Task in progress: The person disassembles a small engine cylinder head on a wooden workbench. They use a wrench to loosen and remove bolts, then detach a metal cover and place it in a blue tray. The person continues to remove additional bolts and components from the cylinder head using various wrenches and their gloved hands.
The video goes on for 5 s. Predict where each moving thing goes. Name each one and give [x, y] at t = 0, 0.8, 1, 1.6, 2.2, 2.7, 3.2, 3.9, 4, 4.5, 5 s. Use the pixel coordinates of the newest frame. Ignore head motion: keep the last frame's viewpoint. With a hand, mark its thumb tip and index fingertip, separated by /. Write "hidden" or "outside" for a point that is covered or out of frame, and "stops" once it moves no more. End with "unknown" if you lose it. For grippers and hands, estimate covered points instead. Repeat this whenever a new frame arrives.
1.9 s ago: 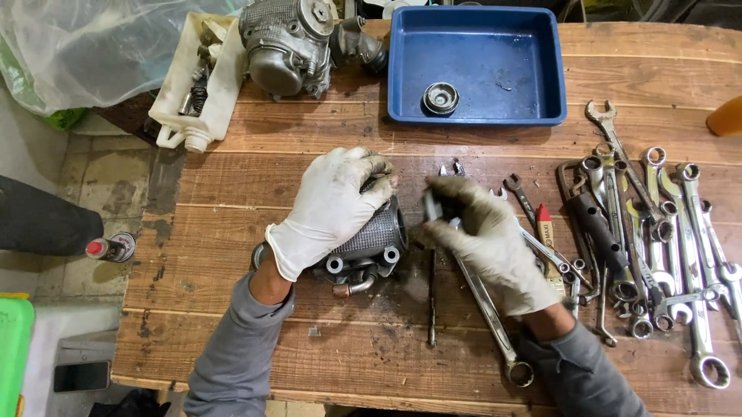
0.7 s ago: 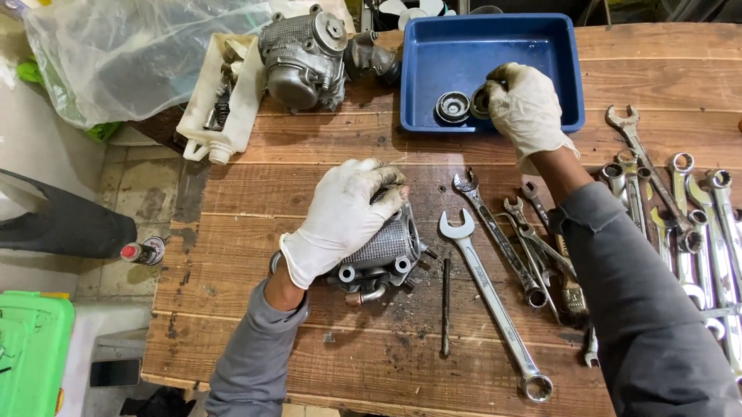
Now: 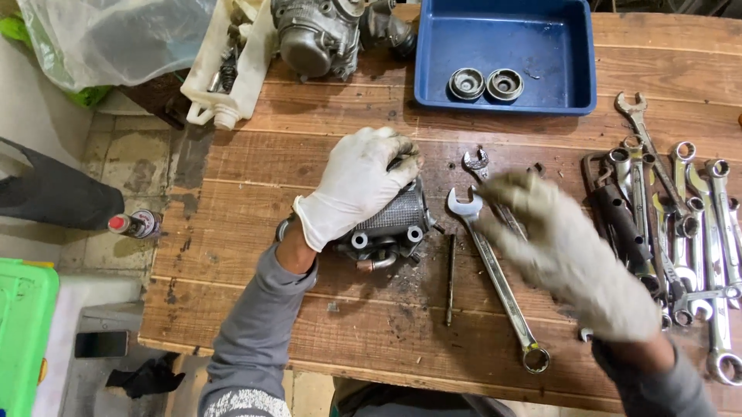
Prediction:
thin dark metal rod: [450, 279] [450, 279] [450, 279] [450, 279] [450, 279] [450, 268] [453, 254] [587, 197] [584, 191] [572, 190] [572, 190]
small silver combination wrench: [556, 233] [556, 233] [556, 233] [556, 233] [556, 233] [556, 233] [556, 233] [556, 233] [556, 233] [556, 233] [530, 254]
left hand: [420, 161]/[410, 154] [377, 138]/[385, 133] [367, 166]/[377, 138] [293, 199]/[308, 167] [323, 251]/[306, 204] [351, 278]/[314, 238] [395, 286]/[343, 266] [393, 288]/[346, 266] [392, 289]/[345, 267] [392, 288]/[345, 265] [392, 291]/[340, 255]
right hand: [480, 213]/[467, 198] [439, 332]/[450, 316] [441, 328]/[449, 304] [450, 312]/[455, 293] [448, 312]/[455, 294] [462, 327]/[469, 306] [449, 299]/[460, 268] [600, 239]/[609, 225] [596, 229]/[602, 231] [590, 249]/[597, 223] [564, 238]/[582, 236]

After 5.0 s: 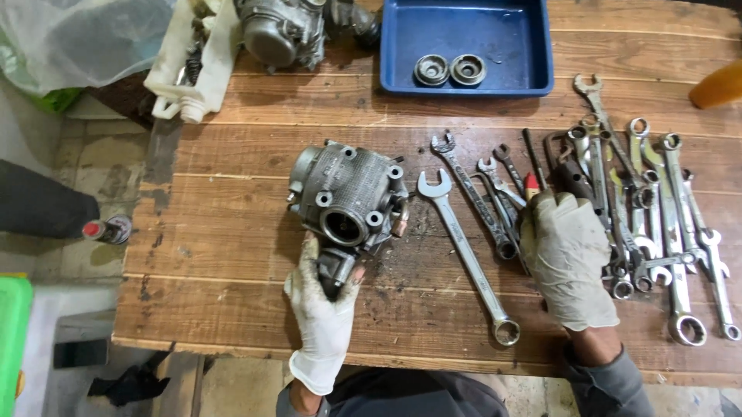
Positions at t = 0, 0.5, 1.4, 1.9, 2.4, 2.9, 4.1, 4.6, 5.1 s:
small silver combination wrench: [496, 230] [472, 251] [440, 275] [420, 291] [415, 288] [405, 286] [413, 273] [405, 265] [417, 264]
small metal bolt: [337, 283] [337, 283] [337, 283] [337, 283] [337, 283] [337, 283] [368, 271] [362, 275] [364, 270]
left hand: [363, 272]/[310, 239] [376, 271]/[315, 241] [369, 276]/[308, 239] [371, 275]/[309, 221] [361, 275]/[341, 225] [359, 272]/[361, 246] [378, 287]/[368, 241] [377, 287]/[370, 243] [364, 282]/[362, 242]
right hand: [527, 213]/[543, 209] [474, 277]/[463, 255] [519, 236]/[515, 235] [407, 295]/[395, 285] [396, 297]/[390, 288] [393, 304]/[395, 272] [403, 284]/[390, 261] [388, 280]/[388, 268] [438, 265]/[432, 251]

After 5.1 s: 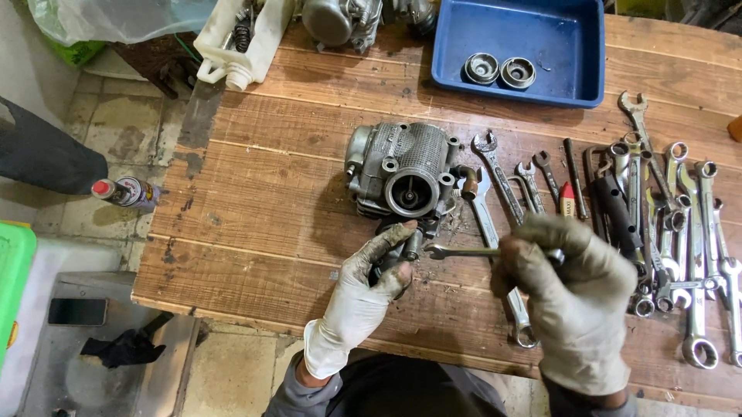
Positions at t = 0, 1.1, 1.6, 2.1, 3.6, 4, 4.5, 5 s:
small silver combination wrench: [493, 251] [470, 265] [472, 207] [487, 265] [471, 248] [507, 261] [472, 270] [469, 214]
small metal bolt: [412, 255] [429, 250] stops
left hand: [410, 267]/[411, 227] [418, 257]/[419, 218] [422, 272]/[418, 224] [416, 258]/[426, 226] [411, 258]/[417, 215] [420, 257]/[424, 220] [418, 257]/[424, 222] [425, 257]/[426, 228]
right hand: [518, 254]/[510, 240] [483, 279]/[484, 266] [456, 211]/[455, 203] [503, 268]/[503, 263] [461, 259]/[460, 243] [533, 267]/[529, 255] [494, 286]/[494, 269] [448, 208]/[445, 200]

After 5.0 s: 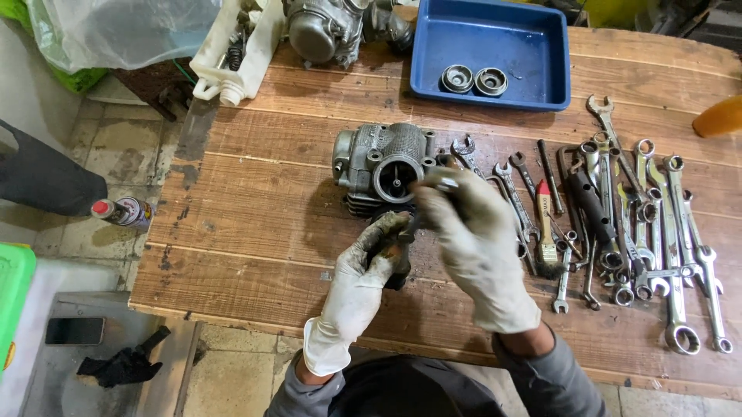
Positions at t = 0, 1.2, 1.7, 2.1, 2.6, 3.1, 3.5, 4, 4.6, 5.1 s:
small silver combination wrench: [435, 199] [451, 252] [441, 204] [458, 211] [458, 241] [454, 249] [447, 254] [449, 209] [427, 245] [425, 251]
left hand: [405, 249]/[405, 222] [401, 250]/[400, 214] [400, 247]/[401, 214] [401, 250]/[401, 215] [402, 250]/[402, 217] [402, 250]/[401, 218] [402, 250]/[402, 217] [398, 251]/[401, 217] [397, 250]/[390, 203] [397, 249]/[392, 204]
right hand: [416, 194]/[413, 188] [474, 258]/[474, 252] [435, 196]/[431, 173] [470, 202]/[479, 193] [476, 230]/[484, 230] [477, 248]/[482, 244] [468, 259]/[471, 246] [449, 212]/[441, 188] [428, 238]/[412, 215] [414, 235]/[399, 221]

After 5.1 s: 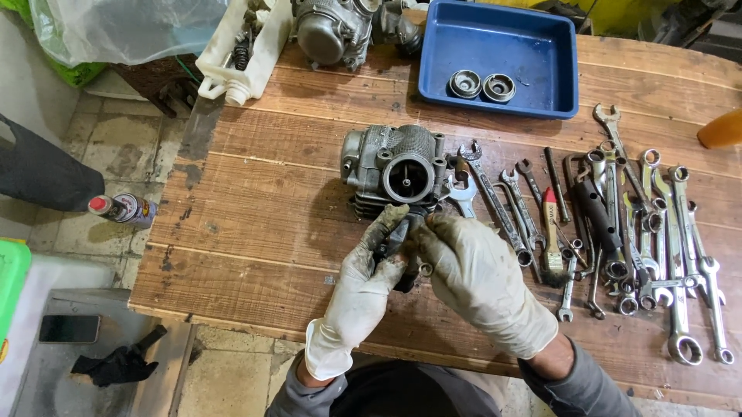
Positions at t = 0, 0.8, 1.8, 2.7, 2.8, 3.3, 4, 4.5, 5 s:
grey metal engine cylinder head: [397, 173] [396, 172] [397, 176] [398, 197] stops
small silver combination wrench: [437, 258] [441, 253] [443, 285] [466, 289] [463, 290] [440, 296] [464, 278] [467, 293] [462, 294]
small metal bolt: [416, 245] [416, 245] [416, 245] [416, 245] [416, 245] [412, 281] stops
left hand: [406, 254]/[402, 209] [408, 255]/[409, 215] [405, 256]/[413, 230] [407, 281]/[414, 258] [408, 285]/[414, 259] [411, 289]/[412, 261] [409, 294]/[384, 245] [428, 286]/[396, 280] [421, 279]/[398, 280]
right hand: [426, 242]/[411, 228] [423, 257]/[422, 224] [429, 287]/[425, 270] [476, 296]/[486, 288] [473, 298]/[481, 289] [451, 308]/[456, 301] [454, 281]/[467, 269] [473, 288]/[482, 278] [458, 294]/[463, 287]

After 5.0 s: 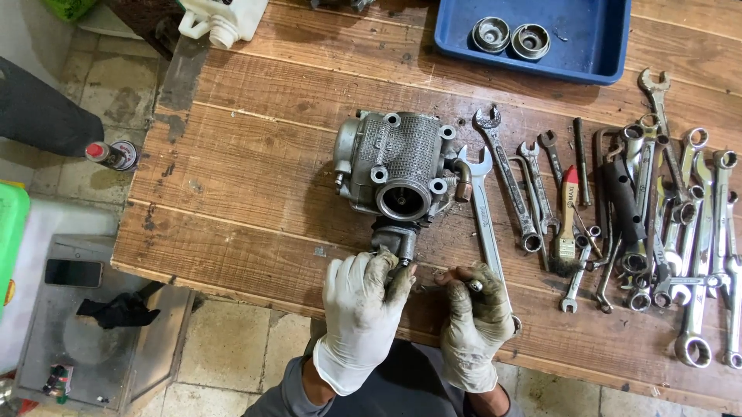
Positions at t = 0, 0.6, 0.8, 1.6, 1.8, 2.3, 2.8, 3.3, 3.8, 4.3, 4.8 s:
left hand: [414, 264]/[389, 262] [408, 262]/[397, 277] [429, 269]/[395, 272] [406, 263]/[394, 275] [419, 263]/[396, 272] [415, 262]/[397, 265] [414, 263]/[398, 274] [413, 262]/[397, 275] [422, 267]/[393, 273] [432, 269]/[394, 264] [426, 265]/[397, 264]

